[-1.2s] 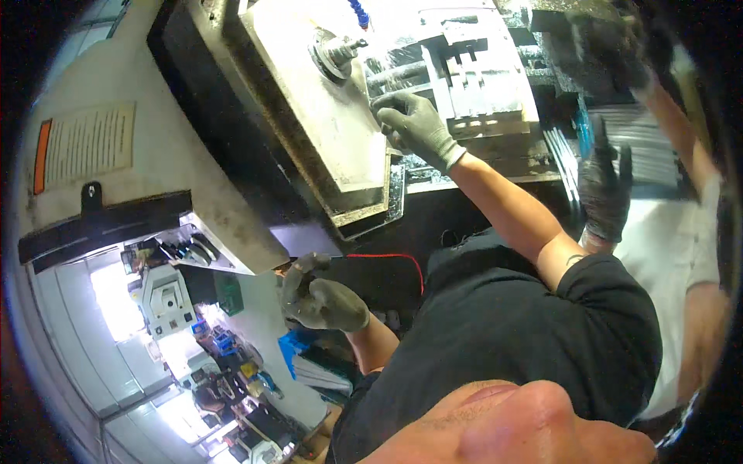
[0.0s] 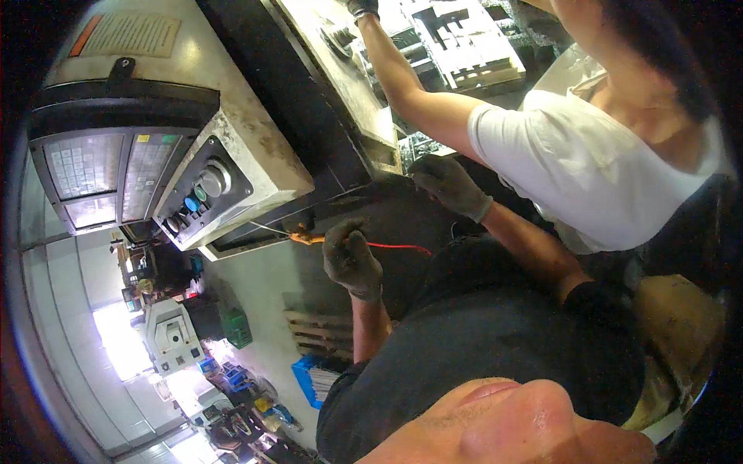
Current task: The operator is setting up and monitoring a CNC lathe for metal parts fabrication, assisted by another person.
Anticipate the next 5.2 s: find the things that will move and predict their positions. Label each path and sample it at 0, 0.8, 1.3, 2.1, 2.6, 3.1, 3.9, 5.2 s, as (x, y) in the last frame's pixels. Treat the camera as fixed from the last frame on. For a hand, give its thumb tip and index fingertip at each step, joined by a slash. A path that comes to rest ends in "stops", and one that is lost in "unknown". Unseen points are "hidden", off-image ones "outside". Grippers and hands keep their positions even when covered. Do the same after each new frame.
left hand: (353, 232)/(350, 224) (351, 233)/(349, 223) (349, 234)/(347, 224) (352, 231)/(349, 222) (353, 232)/(353, 223) (353, 230)/(350, 221) (355, 229)/(351, 221) (312, 258)/(309, 253)
right hand: (416, 177)/(415, 179) (414, 186)/(415, 186) (412, 195)/(412, 192) (410, 195)/(411, 194) (412, 197)/(414, 195) (411, 197)/(414, 193) (408, 194)/(414, 195) (374, 183)/(382, 164)

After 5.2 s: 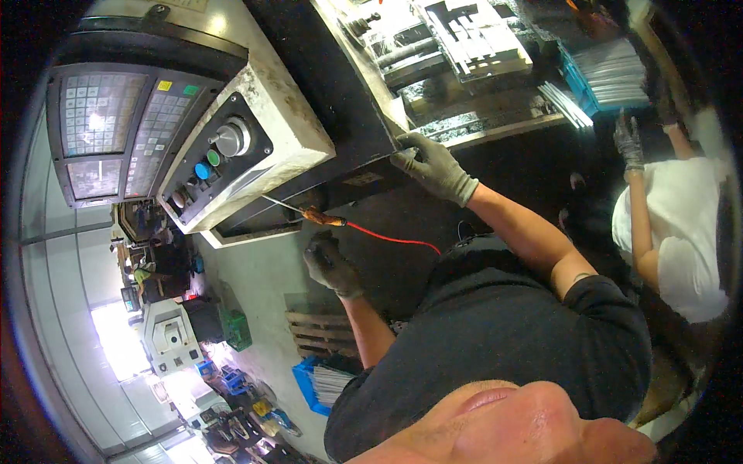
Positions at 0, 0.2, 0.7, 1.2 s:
left hand: (323, 240)/(320, 235) (325, 233)/(321, 229) (346, 229)/(345, 225) (391, 207)/(385, 200)
right hand: (392, 159)/(399, 144) (396, 158)/(402, 141) (420, 161)/(422, 140) (458, 109)/(456, 84)

